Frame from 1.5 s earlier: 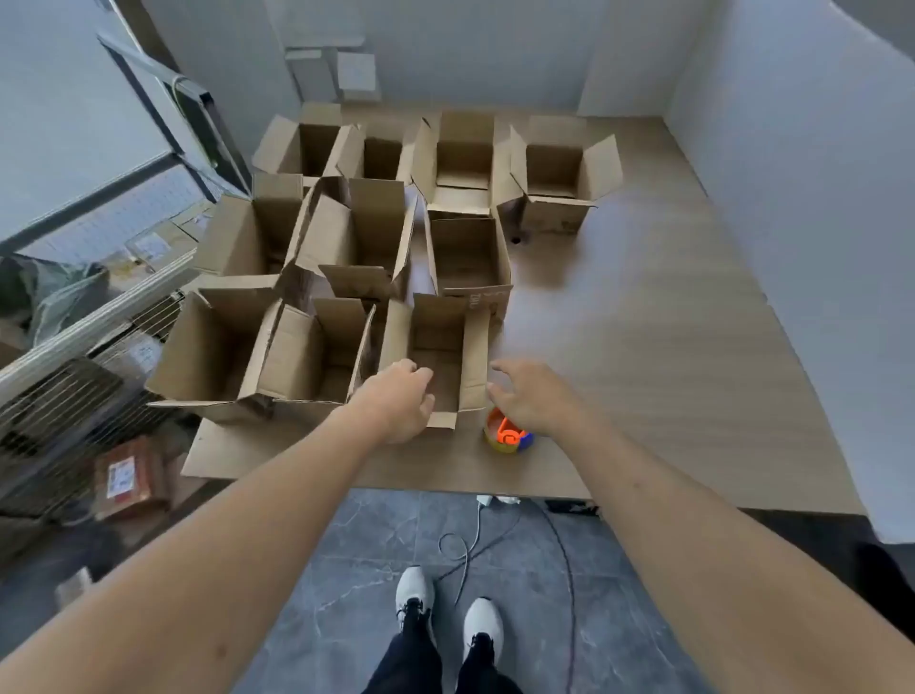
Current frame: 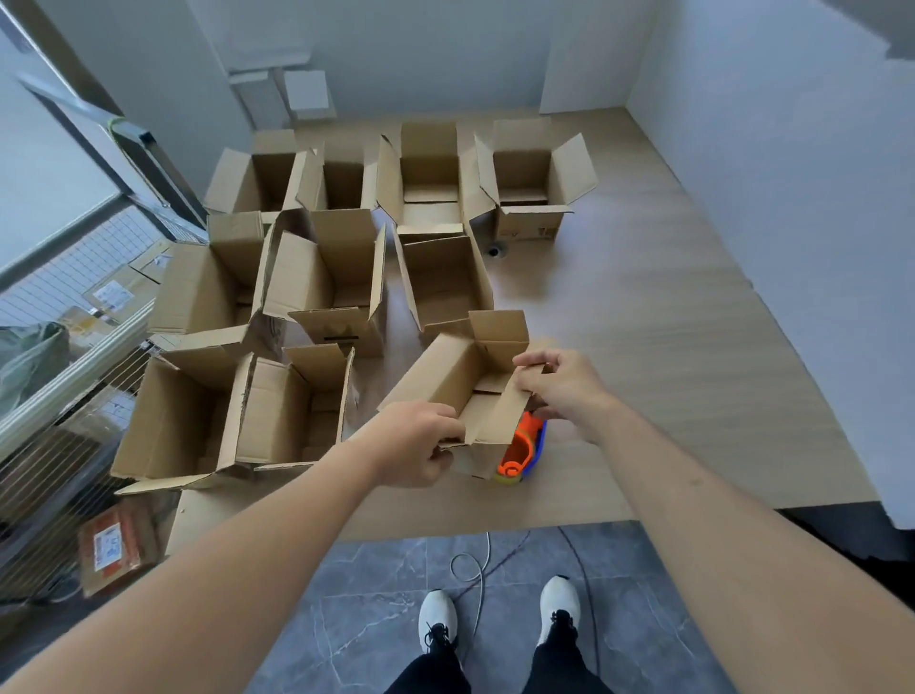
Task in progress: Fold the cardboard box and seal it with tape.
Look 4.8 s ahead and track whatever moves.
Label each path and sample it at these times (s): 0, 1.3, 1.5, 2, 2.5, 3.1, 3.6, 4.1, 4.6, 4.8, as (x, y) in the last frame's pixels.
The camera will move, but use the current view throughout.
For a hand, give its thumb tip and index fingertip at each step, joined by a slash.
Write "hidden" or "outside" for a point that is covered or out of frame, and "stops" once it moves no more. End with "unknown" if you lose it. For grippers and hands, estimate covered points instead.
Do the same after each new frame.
small cardboard box with torn white label: (465, 389) (567, 337) (565, 343) (561, 335) (557, 331) (550, 341) (560, 344) (558, 351) (515, 399) (501, 416)
orange and blue tape dispenser: (520, 449) (520, 449) (520, 449) (520, 449) (520, 449) (520, 449) (520, 449) (518, 439) (473, 420) (472, 418)
left hand: (441, 453)/(446, 449) (505, 350)/(508, 336) (521, 356)/(504, 311) (533, 365)/(528, 361) (530, 353)/(531, 352) (530, 355)/(530, 354) (522, 384)/(526, 365) (540, 461)/(525, 410) (458, 452)/(462, 387) (440, 445)/(454, 382)
right hand: (518, 381)/(516, 363) (626, 356)/(669, 319) (619, 367)/(622, 341) (596, 340)/(612, 340) (584, 348)/(612, 318) (576, 347)/(576, 306) (574, 354)/(580, 323) (578, 360)/(580, 332) (525, 417)/(532, 383) (515, 443)/(518, 407)

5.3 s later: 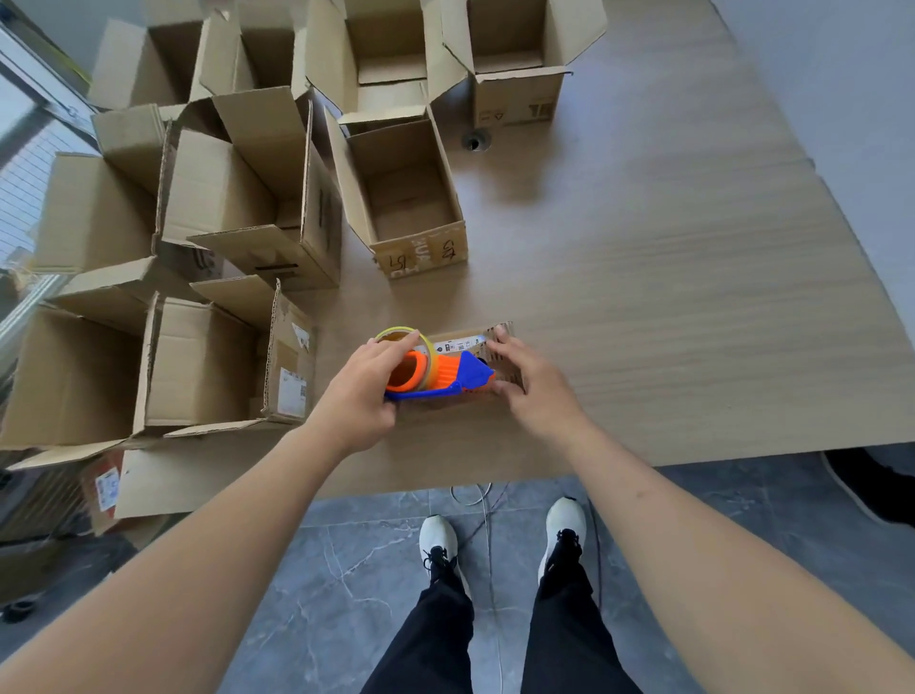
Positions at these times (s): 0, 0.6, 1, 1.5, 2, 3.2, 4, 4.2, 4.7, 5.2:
orange and blue tape dispenser: (433, 369) (436, 369) (435, 374) (421, 382) (426, 383) (433, 381) (432, 382) (434, 380) (436, 382) (404, 392)
left hand: (386, 398)/(412, 332) (395, 398)/(415, 330) (424, 408)/(416, 336) (401, 405)/(396, 338) (404, 399)/(406, 334) (413, 404)/(413, 339) (416, 403)/(412, 338) (417, 404)/(413, 337) (426, 387)/(419, 336) (391, 387)/(397, 368)
right hand: (498, 388)/(490, 340) (496, 358)/(480, 345) (483, 353)/(481, 350) (500, 356)/(497, 357) (520, 356)/(522, 361) (523, 346)/(523, 343) (513, 347)/(520, 341) (524, 338)/(519, 340) (497, 345)/(505, 314) (499, 342)/(506, 315)

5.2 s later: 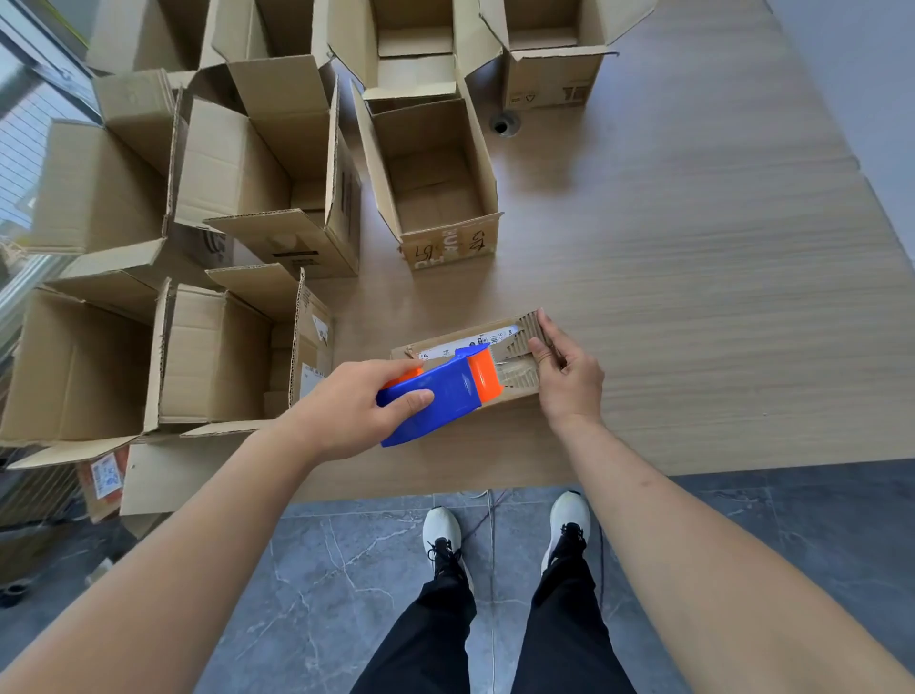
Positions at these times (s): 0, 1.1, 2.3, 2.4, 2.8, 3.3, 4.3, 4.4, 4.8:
small cardboard box with torn white label: (478, 363) (519, 364) (511, 372) (512, 370) (533, 358) (538, 351) (537, 347) (533, 345) (514, 354)
orange and blue tape dispenser: (437, 395) (472, 385) (407, 409) (407, 408) (423, 405) (386, 427) (415, 417) (416, 409) (393, 419)
left hand: (428, 390)/(429, 369) (491, 408)/(505, 356) (417, 420)/(433, 373) (418, 422)/(433, 374) (431, 423)/(443, 372) (395, 449)/(410, 396) (435, 413)/(434, 376) (430, 416)/(429, 368) (399, 457)/(380, 360)
right hand: (533, 342)/(540, 314) (551, 347)/(582, 309) (543, 345)/(580, 302) (531, 349)/(586, 304) (509, 360)/(539, 305) (513, 356)/(540, 297) (462, 395)/(525, 319) (468, 408)/(518, 321) (484, 437)/(477, 343)

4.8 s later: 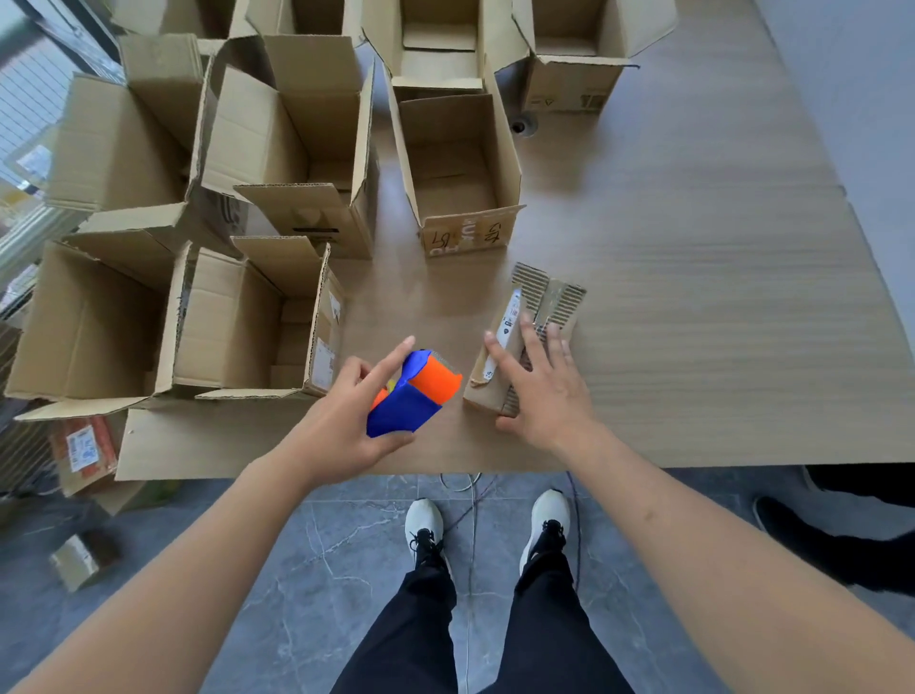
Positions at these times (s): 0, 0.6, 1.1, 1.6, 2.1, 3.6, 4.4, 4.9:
small cardboard box with torn white label: (526, 341) (495, 350) (495, 350) (495, 350) (495, 350) (494, 341) (501, 334) (502, 334)
orange and blue tape dispenser: (410, 393) (407, 403) (425, 411) (433, 414) (437, 447) (432, 424) (417, 428) (427, 426)
left hand: (413, 431)/(403, 335) (398, 435)/(414, 352) (412, 443)/(445, 369) (414, 445)/(455, 372) (422, 472)/(464, 408) (416, 435)/(466, 390) (404, 447)/(438, 387) (422, 437)/(451, 383)
right hand: (491, 420)/(491, 328) (473, 364)/(456, 358) (464, 390)/(455, 381) (473, 385)/(467, 386) (517, 411)/(514, 406) (514, 415)/(514, 377) (543, 399)/(528, 387) (541, 401)/(528, 389)

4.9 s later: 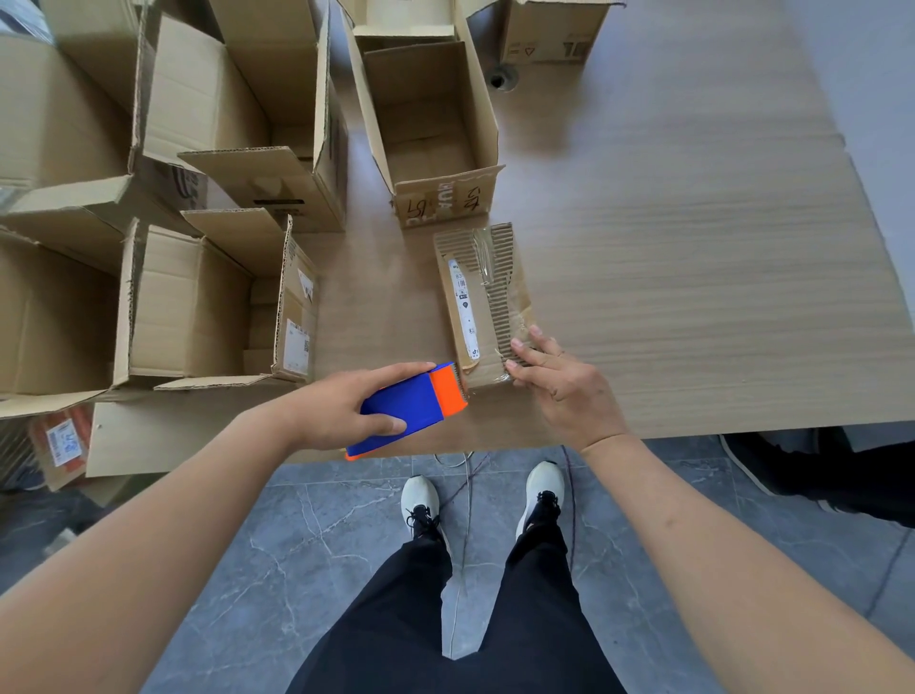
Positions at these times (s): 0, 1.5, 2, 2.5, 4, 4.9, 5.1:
small cardboard box with torn white label: (485, 308) (517, 341) (498, 318) (477, 319) (466, 331) (466, 331) (460, 323)
orange and blue tape dispenser: (407, 408) (396, 360) (403, 379) (386, 414) (333, 438) (365, 411) (364, 414)
left hand: (403, 419)/(431, 361) (391, 381)/(405, 304) (406, 408)/(396, 321) (386, 445)/(388, 354) (328, 437)/(365, 384) (364, 413)/(388, 353) (363, 418)/(385, 358)
right hand: (528, 376)/(513, 364) (543, 384)/(540, 341) (475, 365)/(453, 328) (472, 417)/(433, 334) (537, 413)/(538, 415) (505, 369)/(530, 323) (422, 399)/(437, 340)

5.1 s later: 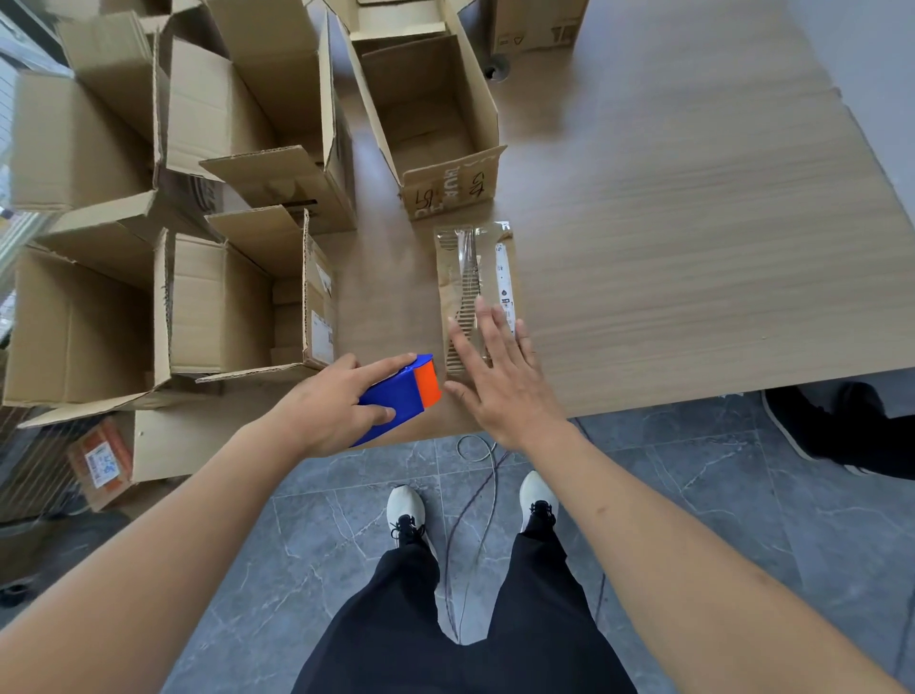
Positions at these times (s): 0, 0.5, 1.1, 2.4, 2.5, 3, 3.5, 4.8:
small cardboard box with torn white label: (478, 302) (473, 298) (476, 297) (490, 298) (492, 297) (495, 298) (508, 302) (533, 309)
orange and blue tape dispenser: (393, 396) (399, 398) (413, 359) (390, 357) stops
left hand: (393, 400)/(408, 340) (402, 395)/(417, 345) (408, 365)/(411, 316) (477, 377)/(482, 364) (474, 379)/(485, 363) (478, 378)/(488, 360) (499, 399)/(512, 368) (510, 369)/(515, 339)
right hand: (448, 379)/(457, 320) (454, 382)/(455, 324) (443, 370)/(452, 326) (529, 367)/(521, 344) (542, 367)/(536, 347) (544, 370)/(555, 334) (533, 375)/(584, 316) (550, 341)/(576, 294)

